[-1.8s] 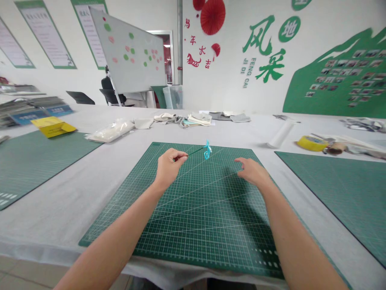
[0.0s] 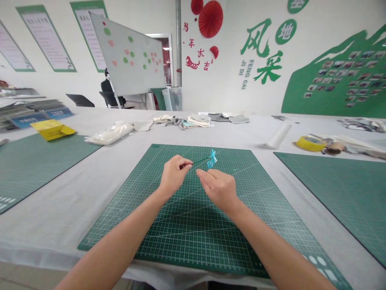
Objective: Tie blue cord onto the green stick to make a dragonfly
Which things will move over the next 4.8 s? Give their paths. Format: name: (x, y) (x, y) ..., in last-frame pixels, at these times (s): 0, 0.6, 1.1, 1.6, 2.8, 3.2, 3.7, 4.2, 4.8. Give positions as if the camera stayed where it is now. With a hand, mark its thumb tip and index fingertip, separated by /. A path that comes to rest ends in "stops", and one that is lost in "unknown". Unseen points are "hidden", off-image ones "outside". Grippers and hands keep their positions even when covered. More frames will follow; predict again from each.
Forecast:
green stick with blue cord dragonfly: (206, 160) (209, 163) (212, 181) (222, 191) (205, 158) (212, 164) (216, 186) (221, 169) (208, 153)
left hand: (190, 165)/(193, 165) (192, 168)/(195, 169) (198, 174)/(202, 178) (203, 181)/(207, 183) (189, 163)/(191, 164) (192, 167)/(194, 169) (200, 177)/(202, 181) (201, 171)/(201, 173) (197, 167)/(197, 165)
right hand: (202, 176)/(196, 175) (204, 175)/(199, 176) (212, 166)/(206, 167) (213, 165)/(212, 167) (200, 178)/(198, 184) (204, 173)/(201, 177) (214, 164)/(211, 168) (212, 167)/(212, 169) (207, 171)/(204, 168)

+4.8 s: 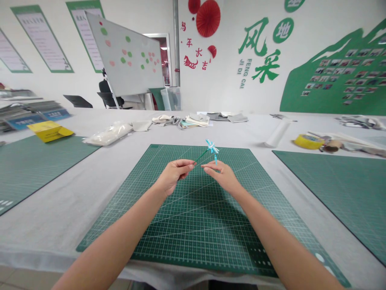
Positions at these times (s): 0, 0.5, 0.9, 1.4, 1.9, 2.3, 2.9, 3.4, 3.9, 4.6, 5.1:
green stick with blue cord dragonfly: (206, 152) (208, 156) (211, 158) (212, 158) (210, 158) (209, 156) (210, 158) (210, 158) (212, 164) (214, 184) (223, 188)
left hand: (195, 167)/(195, 164) (199, 170)/(199, 168) (200, 173)/(199, 170) (200, 174)/(200, 172) (198, 171)/(199, 170) (197, 170)/(198, 167) (199, 171)/(199, 169) (197, 170)/(197, 168) (192, 169)/(194, 170) (199, 176)/(203, 180) (203, 178)/(205, 181)
right hand: (206, 170)/(202, 168) (203, 167)/(199, 161) (215, 159)/(209, 158) (214, 159)/(208, 158) (194, 172)/(194, 167) (198, 170)/(196, 176) (197, 172)/(198, 171) (198, 171)/(198, 176) (202, 172)/(198, 175) (206, 167)/(205, 169) (206, 172)/(208, 174)

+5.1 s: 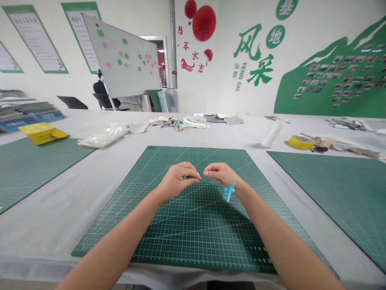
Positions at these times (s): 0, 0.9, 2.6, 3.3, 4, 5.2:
green stick with blue cord dragonfly: (220, 188) (207, 156) (203, 153) (206, 160) (196, 170) (213, 186)
left hand: (200, 179)/(202, 182) (189, 164)/(191, 163) (186, 163)/(188, 161) (190, 168)/(193, 167) (192, 171)/(195, 173) (195, 178)/(200, 181)

